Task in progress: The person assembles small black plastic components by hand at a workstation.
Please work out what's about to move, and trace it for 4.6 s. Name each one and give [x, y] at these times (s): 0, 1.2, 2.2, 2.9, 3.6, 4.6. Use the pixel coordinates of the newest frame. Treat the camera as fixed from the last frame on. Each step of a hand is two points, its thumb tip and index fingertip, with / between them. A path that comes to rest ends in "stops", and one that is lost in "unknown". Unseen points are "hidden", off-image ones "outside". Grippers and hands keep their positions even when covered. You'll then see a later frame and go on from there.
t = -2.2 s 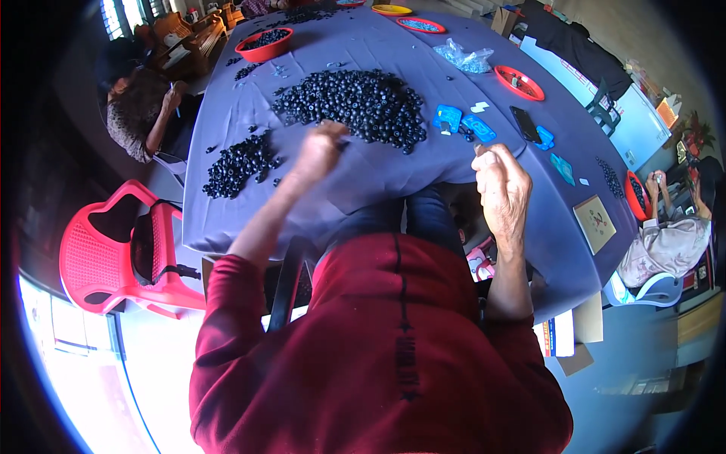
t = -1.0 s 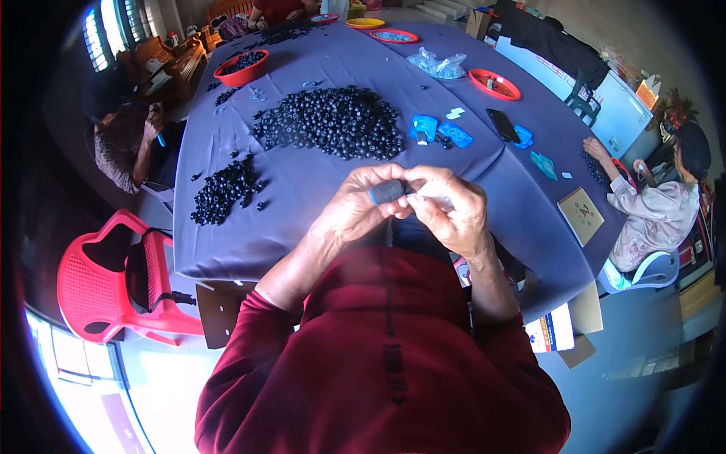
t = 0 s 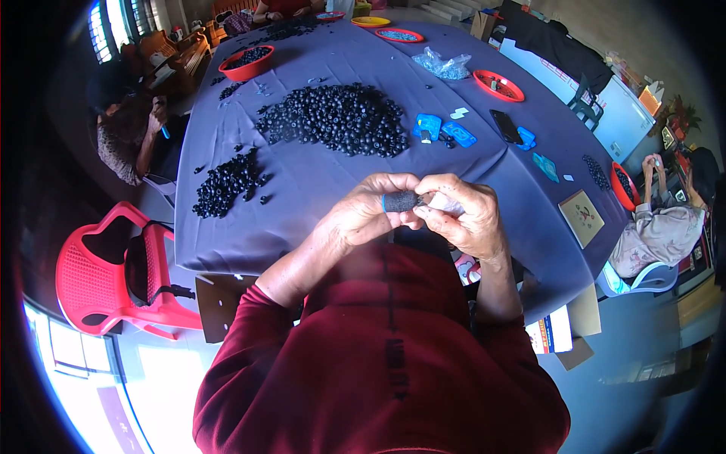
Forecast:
blue and white handled trimming knife: [428, 200] [425, 192] [411, 203] [418, 195] [407, 194] [419, 174]
small black plastic part: [417, 200] [412, 194] [401, 190] [403, 190] [400, 183] hidden
left hand: [408, 198]/[426, 195] [400, 193]/[417, 195] [389, 190]/[410, 192] [392, 189]/[413, 187] [387, 182]/[404, 181] [287, 148]/[290, 142]
right hand: [426, 206]/[421, 189] [432, 194]/[434, 194] [419, 204]/[429, 211] [428, 195]/[431, 197] [414, 197]/[418, 198] [429, 176]/[430, 178]

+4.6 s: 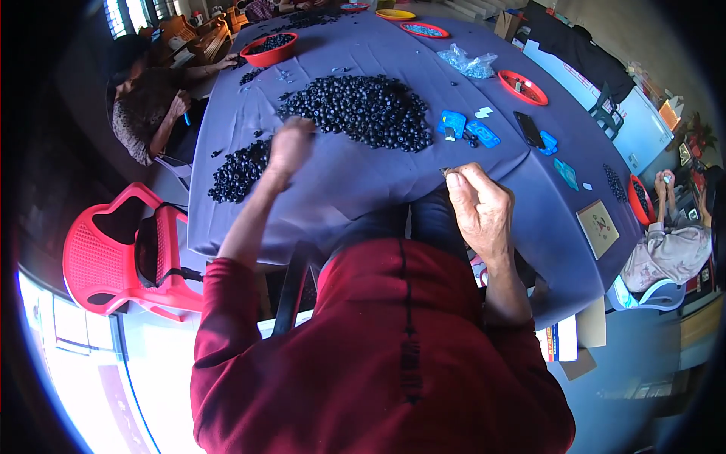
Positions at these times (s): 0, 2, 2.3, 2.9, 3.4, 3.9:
blue and white handled trimming knife: [447, 171] [456, 165] [454, 173] [453, 176] [450, 177] [444, 188]
small black plastic part: hidden [429, 154] [441, 173] [444, 177] [441, 177] [437, 176]
left hand: [310, 136]/[314, 130] [416, 160]/[432, 155] [431, 173]/[447, 171] [424, 182]/[447, 173] [424, 177]/[445, 177] [419, 173]/[441, 178]
right hand: [458, 175]/[457, 177] [463, 167]/[459, 173] [464, 172]/[462, 181] [464, 177]/[466, 187] [456, 182]/[463, 194] [449, 189]/[460, 198]

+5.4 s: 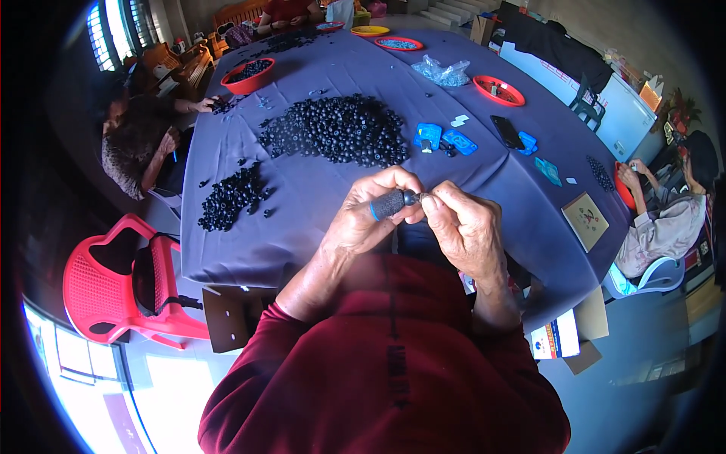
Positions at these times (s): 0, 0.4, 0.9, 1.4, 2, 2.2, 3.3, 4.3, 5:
blue and white handled trimming knife: [422, 196] [414, 202] [420, 197] [422, 194] [412, 206] [452, 175] [423, 171] [420, 175] [418, 179]
small black plastic part: [410, 196] [404, 191] [409, 194] [408, 194] [398, 192] [353, 155] hidden hidden hidden
small black plastic part: hidden hidden hidden hidden hidden hidden hidden [365, 148] [393, 177]
left hand: [398, 201]/[416, 195] [385, 198]/[413, 192] [398, 198]/[415, 191] [394, 200]/[414, 194] [388, 186]/[404, 187] [341, 162]/[348, 154] [345, 161]/[347, 150] [358, 152]/[364, 147] [390, 180]/[396, 169]
right hand: [426, 198]/[435, 209] [419, 202]/[422, 207] [427, 199]/[428, 206] [430, 196]/[429, 204] [421, 204]/[422, 208] [454, 179]/[451, 186] [431, 174]/[435, 181] [426, 175]/[430, 182] [423, 180]/[424, 183]

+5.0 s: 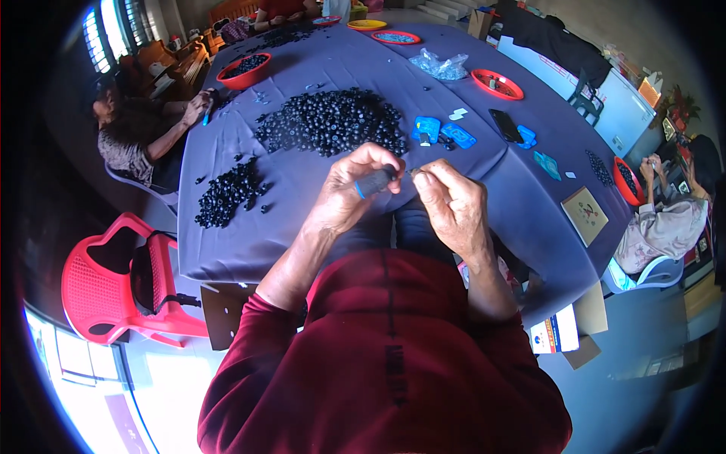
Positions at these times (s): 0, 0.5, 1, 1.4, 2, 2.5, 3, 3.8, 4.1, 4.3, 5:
blue and white handled trimming knife: [415, 173] [409, 174] [419, 166] [584, 211] [582, 229] [590, 234] [591, 227] [462, 228] [440, 233] [433, 232] [375, 223]
tan booklet: [582, 211] [582, 211] [582, 211] [582, 211] [582, 211] [582, 211] [582, 211] [582, 211] [582, 211] [584, 212] [540, 273]
small black plastic part: [390, 171] [387, 170] [395, 171] [353, 189] [359, 204] [370, 212] [373, 221] [453, 246] [449, 249] [442, 247] [387, 221]
left hand: [387, 175]/[393, 163] [376, 170]/[394, 157] [383, 175]/[397, 170] [347, 189]/[354, 190] [355, 203]/[361, 203] [365, 213]/[370, 212] [370, 222]/[373, 219] [447, 249]/[454, 245] [448, 253]/[454, 250] [438, 251]/[445, 248] [384, 223]/[388, 222]
right hand: [421, 174]/[421, 177] [417, 175]/[416, 177] [430, 167]/[428, 171] [571, 207]/[588, 206] [569, 230]/[587, 227] [584, 230]/[593, 236] [583, 222]/[594, 224] [480, 197]/[462, 198] [497, 209]/[499, 193] [566, 231]/[589, 213] [572, 266]/[572, 262]

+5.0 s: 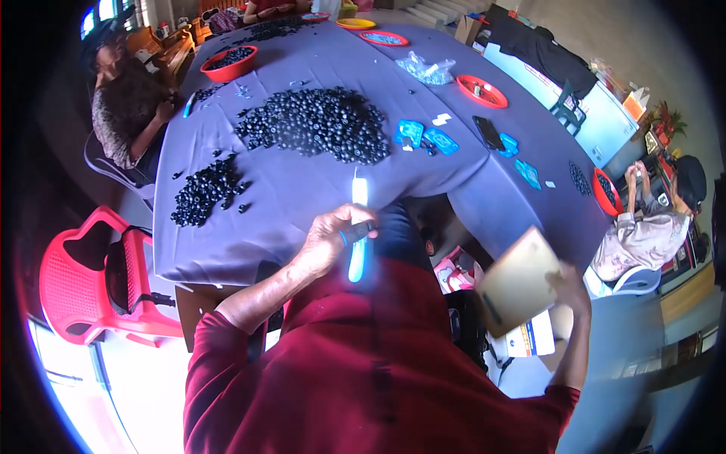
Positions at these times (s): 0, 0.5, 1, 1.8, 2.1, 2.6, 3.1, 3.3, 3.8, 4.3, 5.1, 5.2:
blue and white handled trimming knife: [358, 227] [352, 216] [368, 189] [443, 172] [418, 197] [407, 191] [397, 195] [397, 196] [395, 201] [394, 206] [410, 176] [407, 174]
tan booklet: [520, 281] [383, 4] [277, 33] stops
small black plastic part: [371, 226] [368, 216] [382, 188] [386, 185] [374, 189] [382, 190] [384, 199] [383, 198] [385, 201] [379, 201] hidden hidden
left hand: [368, 228]/[372, 227] [359, 219]/[364, 216] [376, 192]/[382, 190] [386, 190]/[391, 186] [365, 188]/[377, 189] [370, 193]/[383, 188] [372, 198]/[386, 201] [372, 197]/[386, 201] [371, 197]/[388, 202] [373, 208]/[382, 201] [215, 162]/[219, 152] [235, 154]/[238, 147]
right hand: [551, 275]/[551, 271] [430, 24]/[430, 35] [405, 169]/[376, 170] [444, 156]/[425, 158] [413, 188]/[404, 170] [409, 190]/[403, 191] [405, 195]/[403, 200] [403, 197]/[401, 200] [398, 204]/[401, 207] [405, 205]/[404, 205] [413, 179]/[415, 182] [409, 179]/[410, 183]

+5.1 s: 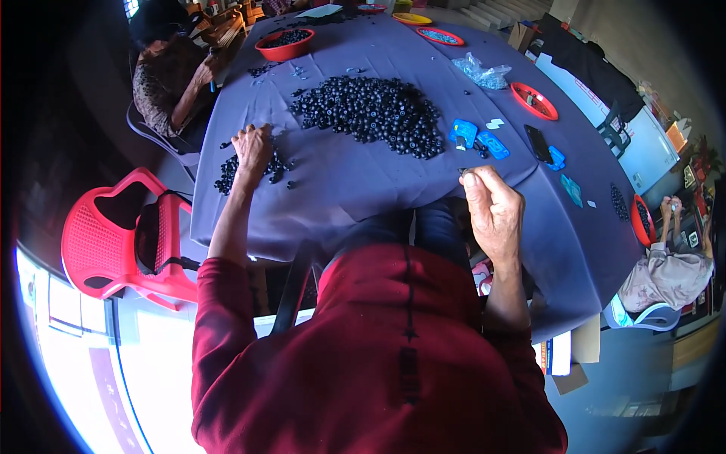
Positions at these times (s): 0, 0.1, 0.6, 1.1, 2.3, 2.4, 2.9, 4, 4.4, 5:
blue and white handled trimming knife: [465, 173] [462, 170] [446, 170] [497, 201] [413, 178] [399, 182] [356, 187] [290, 217] [276, 238] [314, 162]
small pile of black plastic parts: [244, 171] [244, 171] [244, 171] [244, 171] [244, 171] [244, 171] [244, 171] [247, 167] [244, 170] [256, 164]
left hand: [264, 137]/[269, 128] [285, 132]/[289, 126] [359, 157]/[364, 152] [405, 203]/[419, 192] [320, 278]/[318, 255] [317, 276]/[319, 252] [319, 267]/[317, 248] [231, 213]/[231, 194] [225, 244]/[224, 225] [217, 198]/[215, 185]
right hand: [469, 176]/[469, 179] [464, 175]/[464, 179] [450, 172]/[449, 183] [503, 163]/[489, 173] [388, 161]/[386, 170] [369, 172]/[367, 177] [327, 170]/[323, 172] [260, 202]/[261, 199] [243, 234]/[243, 232] [282, 149]/[288, 149]

